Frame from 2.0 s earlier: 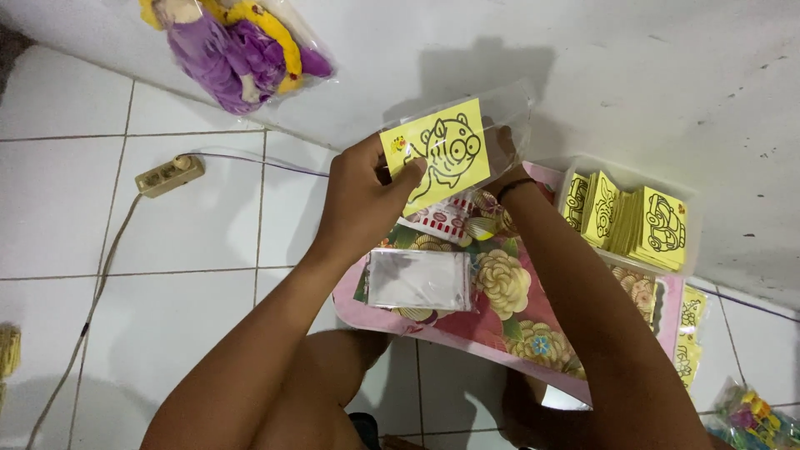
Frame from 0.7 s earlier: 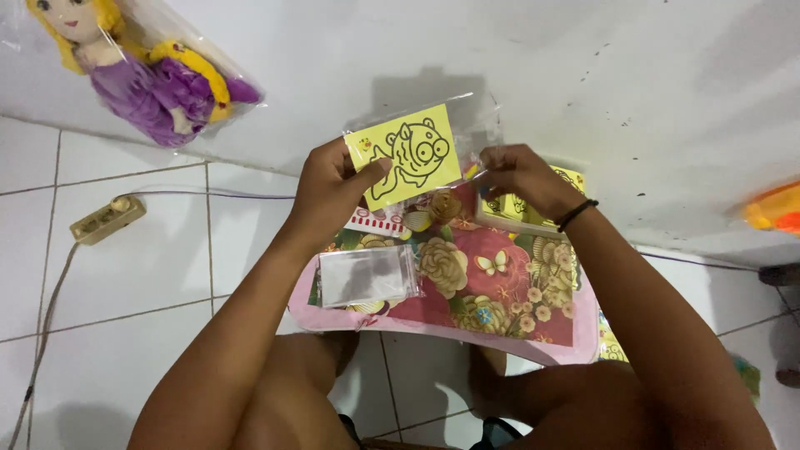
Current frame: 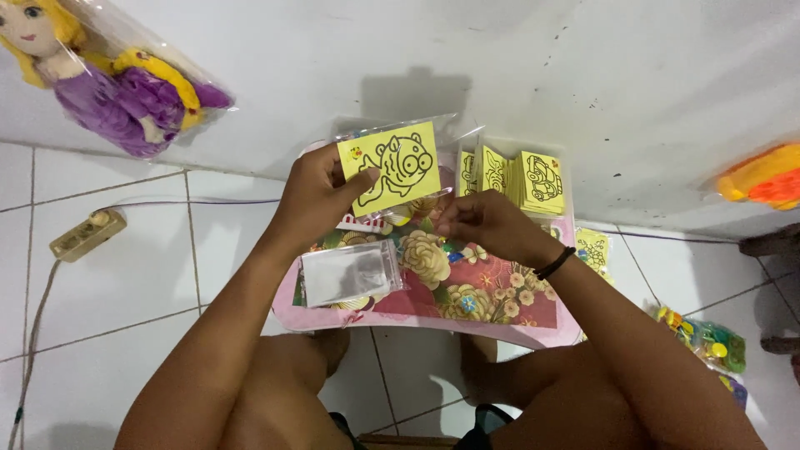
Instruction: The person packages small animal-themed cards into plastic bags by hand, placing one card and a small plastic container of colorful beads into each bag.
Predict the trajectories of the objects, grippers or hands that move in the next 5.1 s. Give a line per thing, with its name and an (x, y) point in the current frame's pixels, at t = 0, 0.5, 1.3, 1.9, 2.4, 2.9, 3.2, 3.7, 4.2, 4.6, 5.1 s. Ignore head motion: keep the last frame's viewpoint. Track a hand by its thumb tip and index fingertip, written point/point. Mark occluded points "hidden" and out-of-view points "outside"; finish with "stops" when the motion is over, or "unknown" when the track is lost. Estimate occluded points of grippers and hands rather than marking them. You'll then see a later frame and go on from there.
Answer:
yellow fish card in clear plastic bag: (394, 166) (403, 194) (418, 245) (416, 246) (414, 244) (418, 242) (415, 234) (415, 236) (416, 231) (420, 215) (412, 196)
small clear packet of colorful beads: (435, 229) (447, 260) (418, 224) (417, 223) (429, 219) (434, 219) (437, 217) (436, 217) (435, 215) (440, 215) (529, 157)
left hand: (369, 173)/(366, 159) (373, 194)/(394, 192) (422, 232)/(418, 238) (418, 225)/(409, 242) (413, 220)/(408, 236) (406, 217)/(410, 235) (396, 200)/(407, 221) (403, 221)/(412, 222) (402, 210)/(408, 223) (409, 218)/(415, 216) (390, 205)/(398, 194)
right hand: (444, 232)/(440, 229) (442, 240)/(441, 233) (441, 215)/(443, 219) (434, 231)/(433, 215) (453, 223)/(446, 220) (459, 219)/(449, 206) (464, 218)/(455, 204) (462, 219)/(454, 207) (459, 219)/(452, 208) (465, 217)/(458, 206) (560, 162)/(554, 147)

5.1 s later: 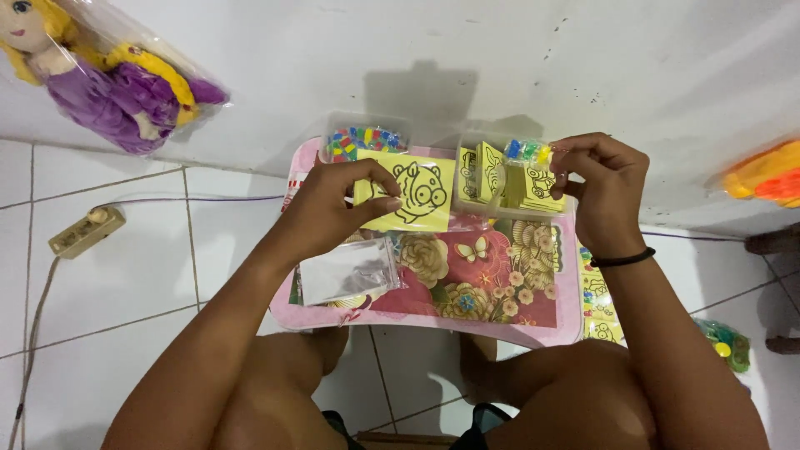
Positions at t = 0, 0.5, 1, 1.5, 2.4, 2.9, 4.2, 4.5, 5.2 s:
yellow fish card in clear plastic bag: (410, 193) (413, 192) (425, 194) (424, 197) (434, 207) (431, 210) (441, 216) stops
small clear packet of colorful beads: (530, 153) (491, 181) (455, 188) (443, 194) (439, 190) (430, 193) (421, 194) (421, 194) (425, 200)
left hand: (388, 202)/(397, 191) (393, 203)/(401, 188) (410, 205)/(391, 130) (420, 206)/(399, 149) (421, 207)/(405, 153) (416, 206)/(404, 153) (412, 200)/(423, 186) (407, 194)/(419, 187) (405, 192)/(420, 186)
right hand: (561, 157)/(555, 142) (518, 178)/(512, 168) (488, 187)/(503, 163) (468, 187)/(477, 171) (457, 198)/(460, 195) (459, 210)/(447, 203) (449, 204)/(454, 200) (449, 204)/(458, 202) (459, 203)/(461, 196)

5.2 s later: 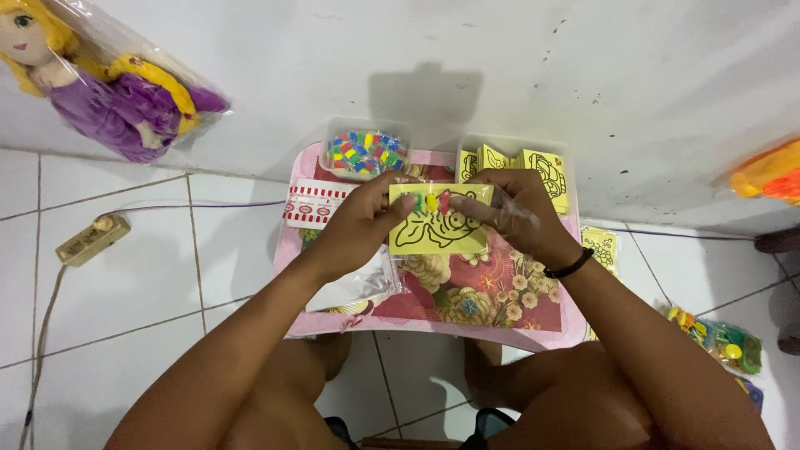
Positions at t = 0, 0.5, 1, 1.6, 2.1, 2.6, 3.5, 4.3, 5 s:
yellow fish card in clear plastic bag: (440, 219) (440, 219) (439, 216) (419, 192) (388, 162) (400, 177) (395, 168) (416, 176) (436, 181)
small clear packet of colorful beads: (425, 202) (422, 200) (418, 197) (394, 175) (359, 150) (373, 161) (365, 156) (381, 162) (404, 169)
thin small stick: hidden hidden hidden hidden hidden hidden (466, 170) (501, 172) (484, 183)
left hand: (405, 194)/(420, 188) (404, 200)/(416, 193) (417, 202)/(423, 186) (393, 186)/(394, 187) (357, 162)/(362, 161) (367, 171)/(374, 170) (363, 168)/(368, 160) (378, 172)/(383, 170) (413, 194)/(411, 178)
right hand: (460, 204)/(461, 198) (452, 205)/(460, 207) (449, 204)/(458, 207) (462, 190)/(466, 189) (457, 224)/(455, 202) (443, 218)/(442, 216) (458, 177)/(460, 172) (519, 158)/(511, 155) (491, 177)/(491, 167)

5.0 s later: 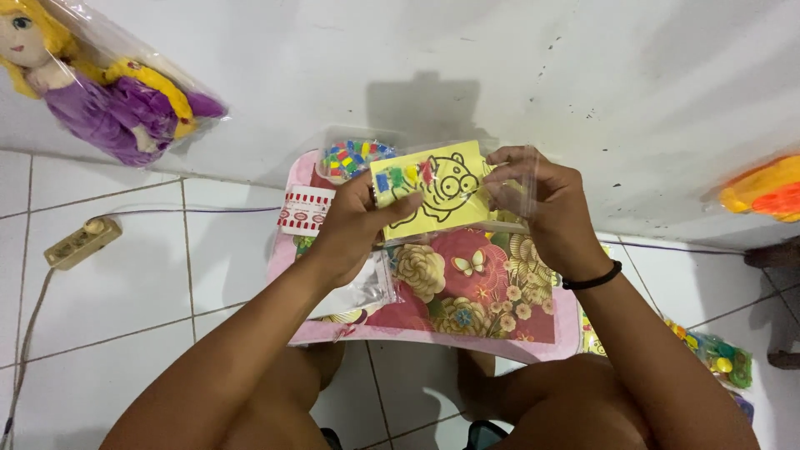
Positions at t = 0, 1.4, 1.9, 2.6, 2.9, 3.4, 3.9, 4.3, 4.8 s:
thin small stick: (481, 191) hidden hidden hidden hidden hidden (435, 205) (437, 199) hidden
left hand: (413, 201)/(411, 186) (411, 207)/(402, 181) (419, 216)/(409, 179) (421, 218)/(409, 183) (419, 216)/(409, 182) (413, 208)/(409, 181) (413, 209)/(409, 184) (412, 206)/(407, 184) (410, 202)/(407, 179)
right hand: (489, 186)/(488, 177) (543, 155)/(475, 173) (538, 161)/(468, 189) (508, 180)/(472, 205) (503, 181)/(456, 200) (483, 195)/(452, 201) (481, 194)/(453, 182) (488, 187)/(452, 187) (494, 179)/(447, 205)

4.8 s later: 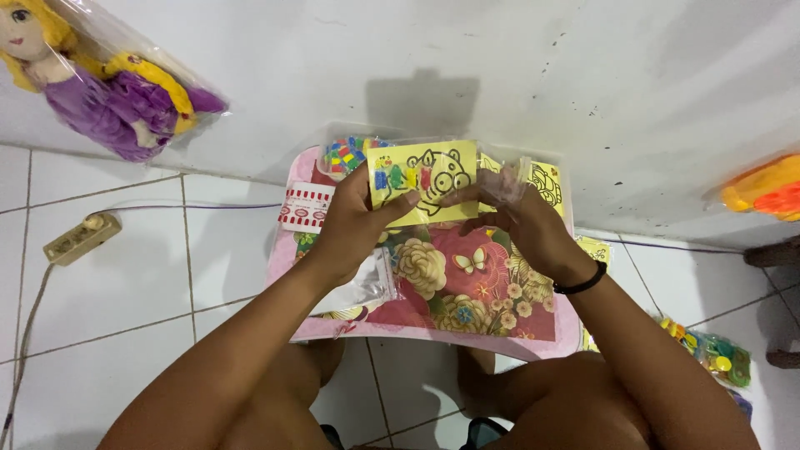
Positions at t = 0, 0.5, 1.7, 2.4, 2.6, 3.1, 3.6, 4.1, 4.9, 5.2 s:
yellow fish card in clear plastic bag: (428, 183) (428, 183) (415, 168) (442, 209) (436, 224) (441, 229) (438, 214) (433, 200) stops
small clear packet of colorful beads: (404, 177) (404, 179) (391, 168) (431, 229) (426, 244) (438, 251) (437, 237) (437, 227) stops
left hand: (412, 198)/(409, 175) (413, 197)/(409, 175) (401, 189)/(391, 164) (418, 201)/(407, 157) (423, 205)/(432, 180) (410, 195)/(415, 199) (396, 174)/(399, 188) (384, 166)/(390, 180) stops
right hand: (497, 175)/(448, 202) (491, 184)/(453, 192) (447, 249)/(439, 221) (492, 193)/(485, 195) (481, 202)/(475, 203) (489, 178)/(472, 193) (480, 191)/(463, 193) (470, 215)/(469, 208) (475, 201)/(472, 192) (476, 203)/(469, 188)

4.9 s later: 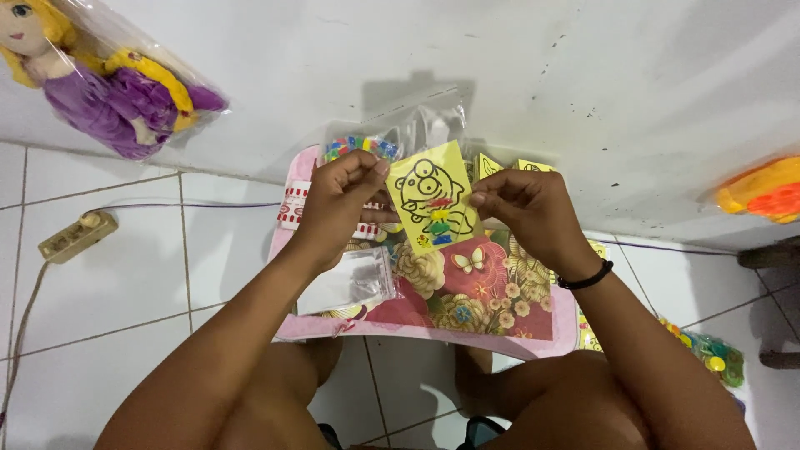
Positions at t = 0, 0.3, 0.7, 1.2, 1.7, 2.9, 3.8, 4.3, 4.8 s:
yellow fish card in clear plastic bag: (432, 194) (433, 196) (433, 202) (429, 203) (429, 202) (441, 204) (434, 217) (425, 213) (441, 222)
small clear packet of colorful beads: (439, 221) (439, 225) (437, 231) (430, 230) (429, 229) (431, 229) (427, 236) (416, 229) (436, 246)
left hand: (381, 163)/(388, 178) (384, 166)/(389, 180) (390, 170)/(398, 181) (388, 169)/(393, 182) (386, 166)/(391, 183) (407, 195)/(387, 126) (397, 198)/(400, 189) (398, 199)/(405, 191) (402, 192)/(402, 187)
right hand: (474, 200)/(471, 192) (475, 202)/(468, 188) (465, 207)/(472, 202) (463, 212)/(464, 203) (469, 199)/(460, 187) (477, 200)/(478, 154) (469, 195)/(467, 176) (467, 199)/(470, 186) (483, 184)/(479, 188)

